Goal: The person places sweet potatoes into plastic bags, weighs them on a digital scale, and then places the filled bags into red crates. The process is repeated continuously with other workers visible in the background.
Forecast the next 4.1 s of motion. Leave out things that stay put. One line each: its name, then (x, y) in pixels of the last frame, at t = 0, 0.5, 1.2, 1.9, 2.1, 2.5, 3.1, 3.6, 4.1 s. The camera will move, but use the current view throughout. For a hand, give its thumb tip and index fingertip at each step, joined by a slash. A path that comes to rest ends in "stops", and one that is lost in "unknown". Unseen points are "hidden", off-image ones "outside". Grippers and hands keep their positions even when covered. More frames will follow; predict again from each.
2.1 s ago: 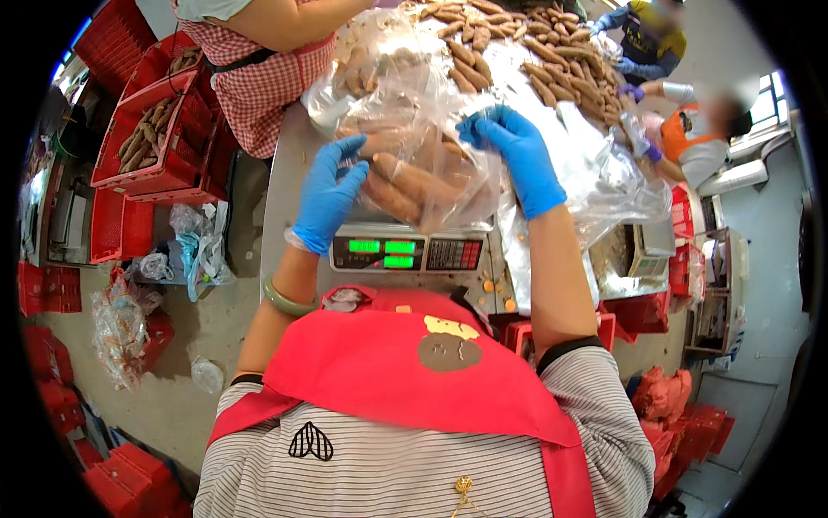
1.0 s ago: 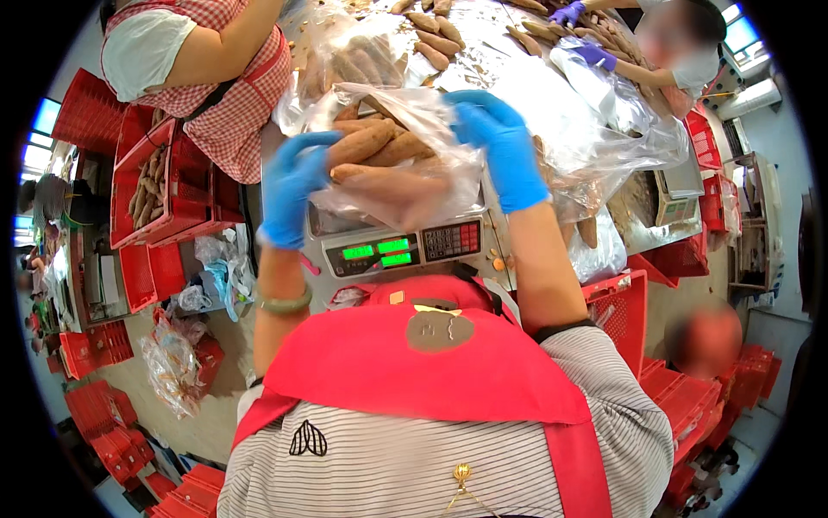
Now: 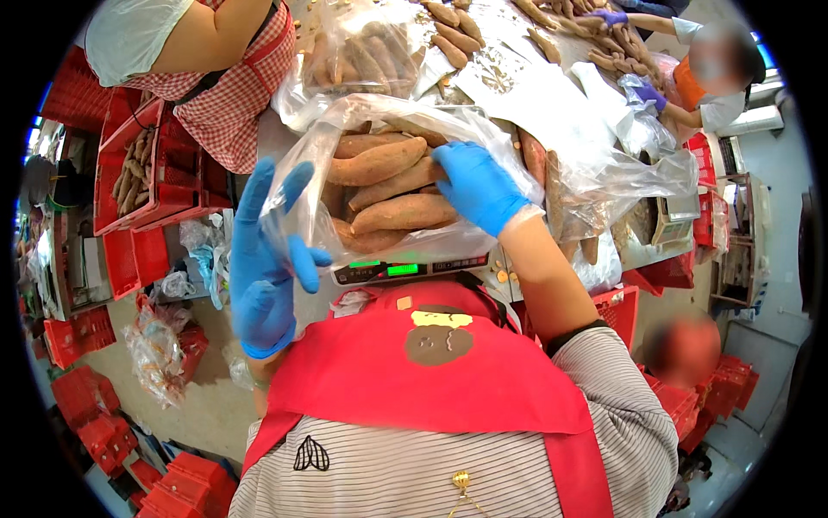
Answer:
clear plastic bag of sweet potatoes: (388, 181) (396, 181) (406, 183) (408, 192) (407, 196) (416, 188) (425, 175) stops
short plump sweet potato: hidden hidden (450, 185) (584, 138) (593, 191) (576, 241) (588, 243) (595, 249) (595, 249)
large thick sweet potato: (589, 240) (589, 240) (589, 240) (589, 240) (589, 240) (589, 240) (589, 240) (612, 276) (617, 274)
left hand: (269, 284)/(264, 164) (308, 284)/(300, 186) (327, 267)/(323, 194) (325, 221)/(309, 168) (328, 216)/(296, 164) (303, 217)/(273, 170) (305, 227)/(288, 182) (315, 233)/(299, 191) (316, 215)/(294, 169)
right hand: (441, 179)/(435, 167) (455, 170)/(463, 160) (467, 189)/(465, 173) (598, 140)/(585, 110) (613, 179)/(594, 156) (591, 232)/(581, 222) (608, 245)/(603, 235) (555, 251)/(556, 251) (566, 256)/(551, 247)

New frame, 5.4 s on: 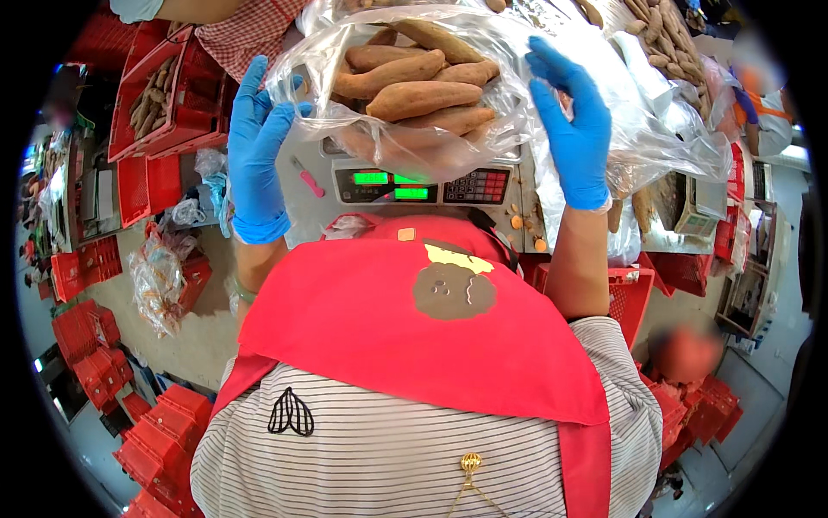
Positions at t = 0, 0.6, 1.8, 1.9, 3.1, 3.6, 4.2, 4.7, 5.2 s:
clear plastic bag of sweet potatoes: (414, 97) (418, 85) (456, 70) (452, 70) (411, 82) (407, 63) (418, 72) (421, 101) (426, 89)
large thick sweet potato: (424, 98) (423, 98) (456, 109) (451, 111) (426, 130) stops
small tapered sweet potato: hidden hidden hidden hidden hidden hidden (419, 20) (632, 187) (630, 200)
left hand: (283, 100)/(267, 63) (279, 24)/(302, 20) (238, 29)/(269, 3) (262, 41)/(287, 11) (264, 100)/(288, 34) (287, 88)/(306, 13) (291, 91)/(296, 30) (308, 102)/(298, 57) (283, 116)/(287, 98)
right hand: (533, 84)/(541, 49) (525, 24)/(512, 30) (611, 62)/(600, 49) (602, 68)/(596, 54) (473, 95)/(470, 70) (418, 85)/(403, 55) (431, 36)/(436, 35) (642, 199)/(624, 175) (627, 206)/(624, 199)

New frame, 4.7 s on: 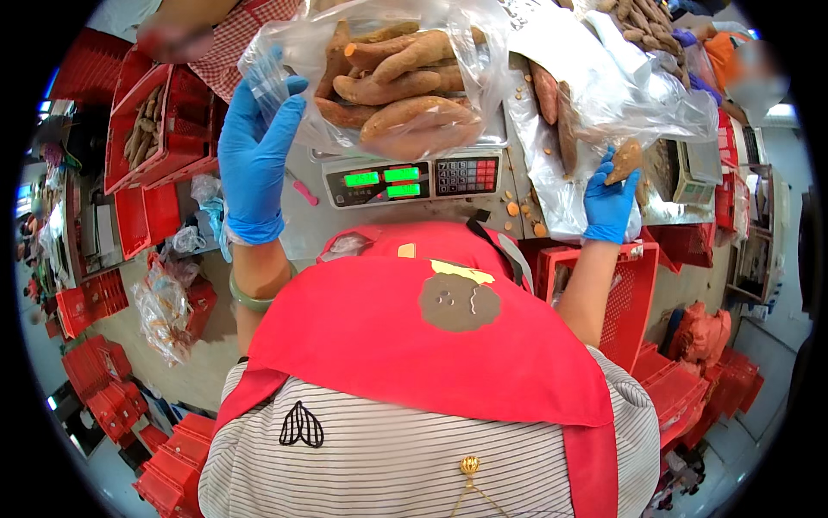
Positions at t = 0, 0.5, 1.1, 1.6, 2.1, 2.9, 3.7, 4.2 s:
clear plastic bag of sweet potatoes: (401, 88) (407, 81) (411, 74) (396, 64) (420, 75) (412, 46) (406, 88) (413, 72)
left hand: (292, 99)/(279, 59) (269, 118)/(273, 101) (274, 122)/(288, 110) (328, 145)/(341, 125) (326, 111)/(346, 95) (395, 91)/(408, 64) (370, 54)/(382, 62) outside
right hand: (637, 171)/(615, 150) (623, 182)/(619, 176) (616, 133)/(624, 125) (433, 100)/(474, 41) (523, 78)/(509, 83) (435, 52)/(412, 17) (481, 118)/(484, 127) (504, 66)/(516, 91)

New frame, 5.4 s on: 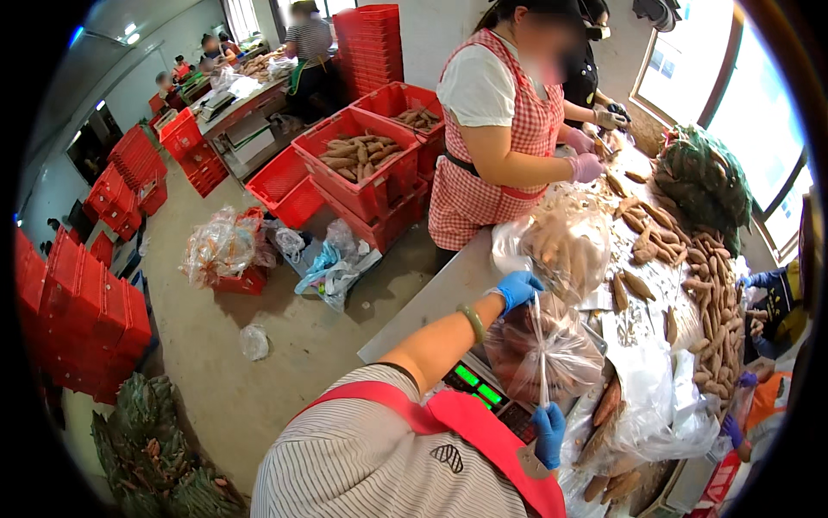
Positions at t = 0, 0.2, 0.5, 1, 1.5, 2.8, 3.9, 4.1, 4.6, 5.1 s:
clear plastic bag of sweet potatoes: (541, 350) (542, 350) (540, 347) (540, 347) (547, 353) outside hidden hidden hidden hidden
clear plastic bag of sweet potatoes: (567, 246) (567, 246) (567, 246) (567, 246) (567, 246) (567, 246) (567, 246) (637, 353) (623, 362) (667, 376)
left hand: (540, 289)/(543, 287) (537, 292)/(541, 290) (485, 305)/(493, 285) (447, 291)/(454, 282) (531, 304)/(530, 314) (594, 469)/(599, 467) (520, 375)/(543, 362) (504, 358)/(521, 343) (518, 360)/(531, 355) (514, 373)/(527, 365)
right hand: (543, 405)/(539, 413) (546, 412)/(540, 409) (586, 435)/(585, 428) (592, 430)/(591, 421) (529, 346)/(544, 337) outside (663, 388)/(683, 389) (666, 347)/(684, 343) (657, 331)/(657, 333) (727, 329)/(720, 335)

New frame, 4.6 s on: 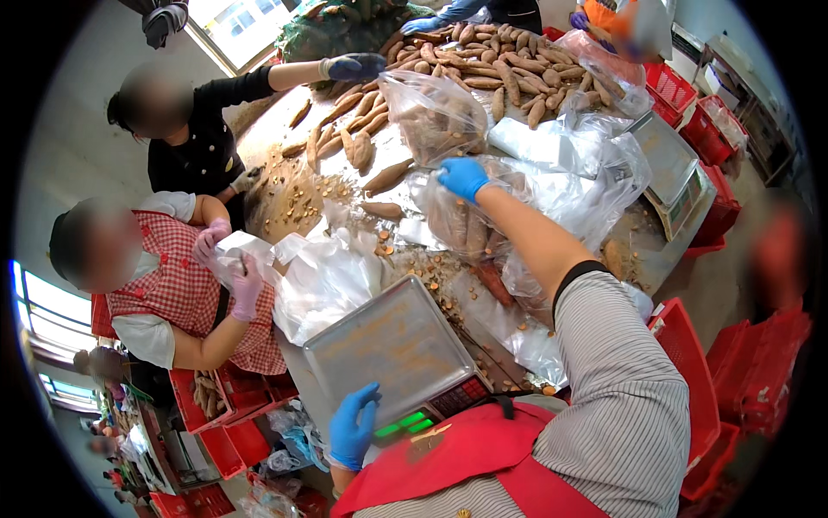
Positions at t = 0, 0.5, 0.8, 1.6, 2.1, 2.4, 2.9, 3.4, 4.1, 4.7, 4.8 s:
clear plastic bag of sweet potatoes: (468, 214) (481, 211) (458, 278) (371, 355) (380, 339) (378, 341) (382, 343) (392, 332) (381, 332) (392, 332) (393, 333)
long slender sweet potato: hidden hidden hidden hidden (360, 361) (363, 366) (380, 370) (380, 370) (369, 329) (489, 208) (493, 214)
left hand: (373, 405)/(373, 387) (380, 418)/(379, 400) (427, 416)/(426, 380) (304, 398)/(287, 381) (303, 409)/(312, 402) (266, 433)/(271, 423) (287, 429)/(291, 417) (291, 422)/(282, 408) (303, 429)/(281, 404) (315, 426)/(302, 411) (317, 426)/(303, 410)
right hand: (440, 173)/(443, 172) (449, 100)/(456, 113) (393, 23)/(387, 50) (306, 352)/(300, 346) (400, 340)/(381, 321) (440, 322)/(424, 306) (435, 334)/(423, 312) (466, 348)/(485, 305) (390, 351)/(369, 344) (545, 210)/(540, 203) (537, 215)/(535, 209)

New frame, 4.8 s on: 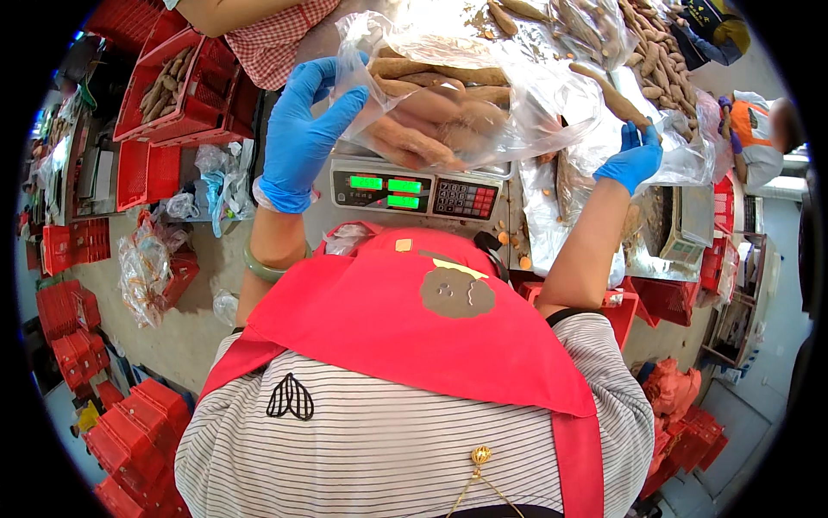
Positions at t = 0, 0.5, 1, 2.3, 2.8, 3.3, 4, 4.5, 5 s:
clear plastic bag of sweet potatoes: (433, 106) (444, 104) (449, 98) (436, 98) (435, 98) (448, 97) (437, 101) (520, 152) (570, 343)
long slender sweet potato: (612, 97) (587, 87) (566, 80) stops
left hand: (357, 93)/(350, 70) (365, 87)/(358, 60) (366, 85)/(377, 70) (394, 37)/(402, 50) (392, 22)/(407, 23) (431, 87)/(450, 76) (370, 31)/(385, 41) (588, 55)/(578, 59) (618, 280)/(645, 296)
right hand: (651, 126)/(649, 122) (680, 123)/(680, 118) (565, 114)/(570, 114) (483, 147)/(482, 156) (474, 165)/(469, 171) (440, 62)/(451, 23) (462, 104)/(481, 79) (486, 89)/(495, 74) (575, 337)/(579, 334)

